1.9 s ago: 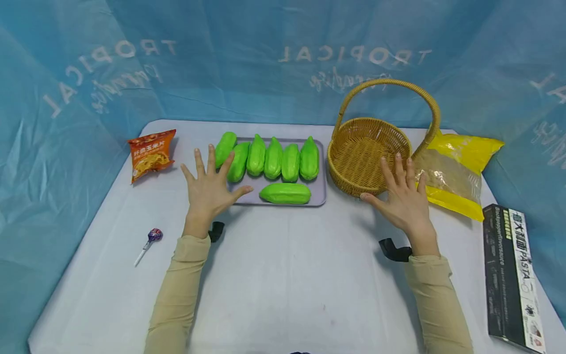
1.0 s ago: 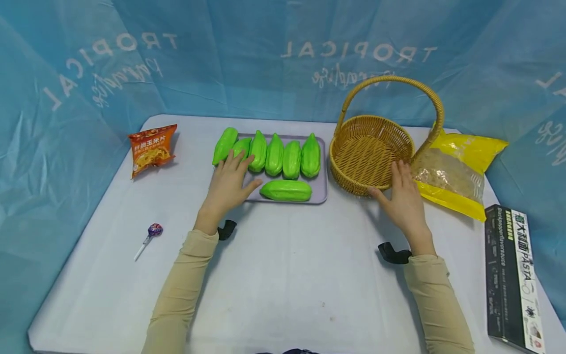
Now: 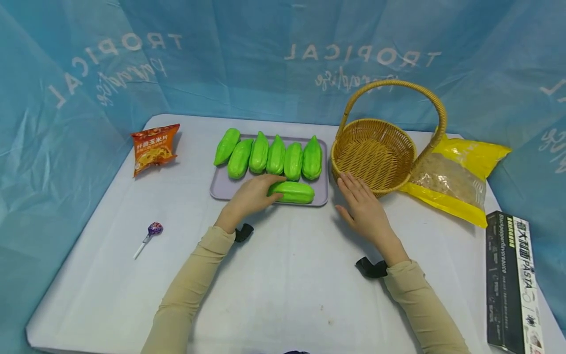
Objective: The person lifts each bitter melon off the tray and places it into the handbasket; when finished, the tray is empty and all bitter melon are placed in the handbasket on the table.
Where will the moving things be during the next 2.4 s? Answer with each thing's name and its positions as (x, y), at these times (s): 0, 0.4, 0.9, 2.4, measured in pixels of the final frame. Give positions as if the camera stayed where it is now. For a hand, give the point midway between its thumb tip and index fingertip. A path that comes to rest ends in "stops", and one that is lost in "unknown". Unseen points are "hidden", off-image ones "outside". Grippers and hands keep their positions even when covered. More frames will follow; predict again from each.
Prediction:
green bitter melon: (290, 193) (295, 185) (318, 159) (388, 137)
left hand: (280, 187) (285, 182) (306, 157) (374, 131)

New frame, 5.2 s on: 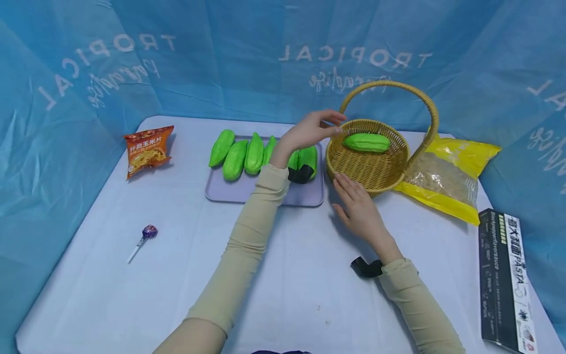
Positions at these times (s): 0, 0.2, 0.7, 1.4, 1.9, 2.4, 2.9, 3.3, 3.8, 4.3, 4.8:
green bitter melon: (221, 148) (221, 148) (221, 148) (221, 148) (221, 148) (222, 144) (222, 144) (221, 141) (219, 135) (228, 128) (242, 125)
left hand: (337, 125) (321, 121) (279, 115) (230, 119) (216, 131) (216, 140) (217, 141) (215, 139) (214, 132) (223, 127) (237, 125)

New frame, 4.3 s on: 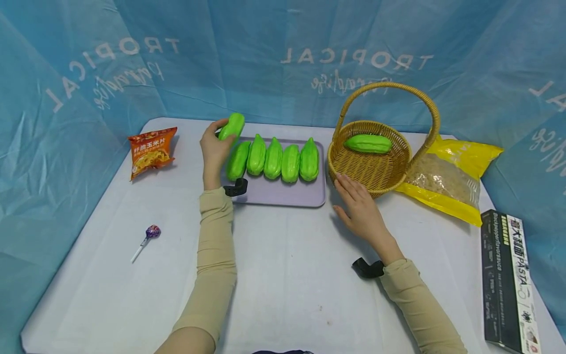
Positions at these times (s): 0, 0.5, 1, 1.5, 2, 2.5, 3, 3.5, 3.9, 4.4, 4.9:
green bitter melon: (231, 129) (245, 126) (261, 128) (271, 131) (282, 133) (304, 136) (321, 141) (337, 144) (348, 140) (361, 136) (370, 132)
left hand: (226, 128) (240, 126) (256, 127) (266, 130) (277, 132) (298, 136) (315, 141) (331, 144) (343, 141) (357, 137) (365, 131)

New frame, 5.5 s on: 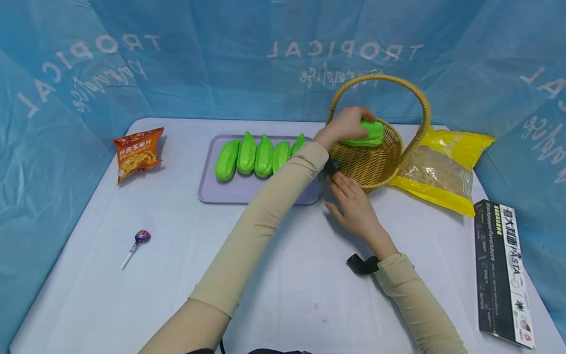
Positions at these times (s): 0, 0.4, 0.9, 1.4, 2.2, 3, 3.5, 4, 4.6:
green bitter melon: (369, 129) (378, 143) (379, 140) (376, 139) (370, 138) (363, 138) (358, 139) stops
left hand: (364, 127) (372, 143) (373, 142) (372, 144) (361, 138) (359, 136) (342, 132) (325, 131) (293, 126)

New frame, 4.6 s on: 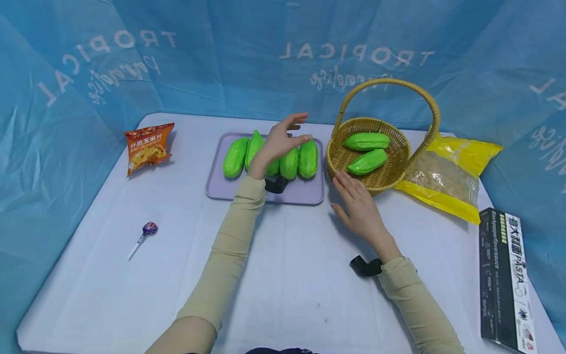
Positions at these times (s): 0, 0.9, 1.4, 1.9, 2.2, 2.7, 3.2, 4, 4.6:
left hand: (303, 126) (246, 120) (231, 127) (226, 132) (225, 134) (225, 138) (228, 142) (232, 146) (228, 142)

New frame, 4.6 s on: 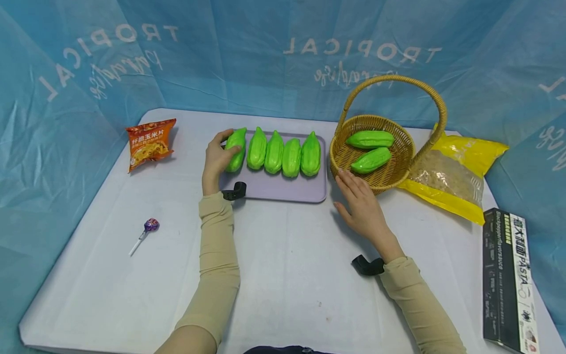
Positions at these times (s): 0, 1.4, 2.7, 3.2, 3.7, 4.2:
green bitter melon: (235, 149) (252, 139) (328, 130) (346, 129) (357, 129) (366, 133)
left hand: (231, 139) (249, 127) (328, 125) (347, 124) (359, 123) (367, 127)

